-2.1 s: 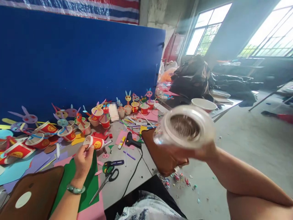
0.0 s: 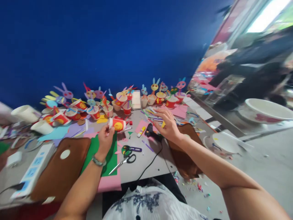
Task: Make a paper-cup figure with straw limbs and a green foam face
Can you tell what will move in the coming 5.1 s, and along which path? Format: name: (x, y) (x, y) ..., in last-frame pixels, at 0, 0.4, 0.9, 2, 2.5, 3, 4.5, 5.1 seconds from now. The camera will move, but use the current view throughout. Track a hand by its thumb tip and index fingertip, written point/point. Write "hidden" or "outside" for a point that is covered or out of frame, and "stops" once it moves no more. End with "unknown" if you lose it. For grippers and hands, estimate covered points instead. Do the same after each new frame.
red paper cup with yellow emblem: (117, 125) (118, 125) (114, 123) (119, 123) (124, 131) (124, 135) stops
purple-handled thread snips: (133, 149) (133, 149) (133, 149) (131, 139) (134, 131) (133, 132) (134, 135) (135, 134)
left hand: (114, 127)/(113, 128) (114, 125)/(114, 126) (110, 123)/(108, 126) (115, 126)/(114, 128) (120, 129)/(121, 130) (123, 132)/(122, 133) stops
right hand: (155, 121)/(153, 116) (131, 125)/(130, 125) (130, 132)/(128, 129) (131, 140)/(133, 142) (132, 130)/(132, 133) (131, 133)/(133, 132) (132, 136)/(138, 136) (132, 135)/(136, 135)

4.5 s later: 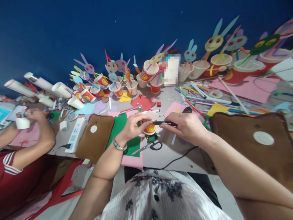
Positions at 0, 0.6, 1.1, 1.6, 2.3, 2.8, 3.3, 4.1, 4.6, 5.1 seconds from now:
red paper cup with yellow emblem: (149, 124) (151, 124) (151, 120) (150, 118) (152, 120) (155, 120) (155, 120) (146, 112) (140, 109) (141, 108)
purple-handled thread snips: (164, 123) (165, 122) (164, 123) (165, 120) (165, 122) (165, 121) (164, 120) (174, 109) (160, 118) (157, 128)
left hand: (151, 122)/(152, 121) (150, 120)/(149, 120) (147, 117)/(146, 116) (149, 118)/(147, 118) (151, 119)/(149, 119) (150, 119)/(147, 118) (150, 117)/(147, 119) (141, 111)/(140, 114) (135, 109)/(135, 112) (142, 114)/(141, 114)
right hand: (161, 124)/(169, 125) (161, 123)/(166, 123) (159, 124)/(163, 123) (160, 121)/(164, 119) (161, 123)/(165, 121) (160, 122)/(164, 121) (160, 121)/(163, 122) (166, 111)/(171, 112) (162, 118)/(158, 115) (155, 127)/(160, 130)

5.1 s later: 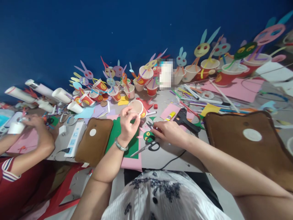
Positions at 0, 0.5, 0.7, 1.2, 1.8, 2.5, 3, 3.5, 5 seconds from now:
red paper cup with yellow emblem: (138, 110) (152, 120) (150, 121) (119, 109) (108, 109) (119, 110) (122, 111) (142, 121) (150, 125)
pink and purple straws: (128, 112) (128, 112) (128, 112) (128, 112) (128, 112) (135, 104) (141, 98) (154, 107) (168, 108)
left hand: (139, 116)/(138, 116) (150, 128)/(148, 127) (153, 130)/(141, 110) (126, 108)/(117, 104) (106, 105)/(103, 104) (121, 106)/(117, 104) (126, 109)/(121, 104) (147, 128)/(142, 109) (156, 134)/(151, 114)
right hand: (152, 129)/(157, 131) (153, 128)/(152, 113) (152, 130)/(152, 113) (154, 122)/(154, 120) (157, 117)/(157, 118) (133, 110)/(132, 110) (147, 99)/(147, 102) (158, 105)/(161, 107) (157, 114)/(158, 114)

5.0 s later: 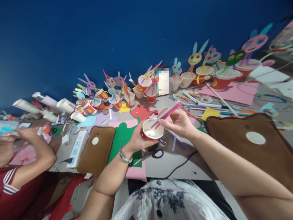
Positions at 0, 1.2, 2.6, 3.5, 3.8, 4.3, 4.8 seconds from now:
pink and purple straws: (167, 115) (165, 117) (167, 127) stops
right hand: (157, 121)/(158, 120) (156, 119)/(157, 119) (152, 123)/(158, 125) (154, 122)/(160, 125) stops

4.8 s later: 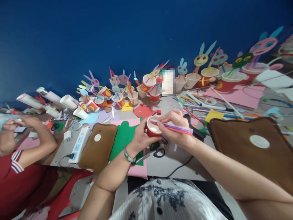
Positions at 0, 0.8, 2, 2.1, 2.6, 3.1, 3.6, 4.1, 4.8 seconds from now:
red paper cup with yellow emblem: (154, 128) (154, 128) (155, 129) (156, 129) (156, 130) (156, 130) (155, 129) (156, 132) (150, 133)
pink and purple straws: (174, 128) (173, 128) (174, 128) (175, 128) (176, 127) (172, 126) (173, 126) (171, 126) (159, 116)
left hand: (164, 139)/(154, 118) (163, 139)/(153, 118) (164, 140)/(155, 118) (163, 140)/(155, 118) (163, 139)/(158, 119) (164, 140)/(157, 120) (163, 141)/(155, 121) (151, 126)/(152, 124) (142, 118)/(142, 122)
right hand: (159, 121)/(163, 125) (158, 122)/(157, 123) (155, 124)/(161, 127) (156, 123)/(162, 127) (157, 122)/(162, 127) (157, 124)/(162, 128) (157, 124)/(161, 127) (155, 125)/(158, 127) (156, 123)/(158, 122)

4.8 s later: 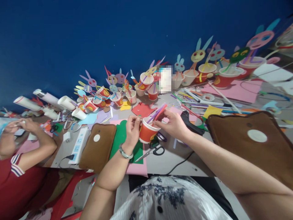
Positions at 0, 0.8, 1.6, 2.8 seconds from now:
red paper cup with yellow emblem: (148, 131) (156, 134) (155, 131) (152, 122)
pink and purple straws: (157, 114) (150, 116) (145, 121) (139, 123)
left hand: (140, 117)/(140, 121) (151, 125)/(146, 120) (154, 127)/(150, 127) (150, 123)/(145, 125)
right hand: (154, 121)/(156, 120) (151, 122)/(151, 121) (150, 126)/(149, 129) (150, 127)/(149, 113)

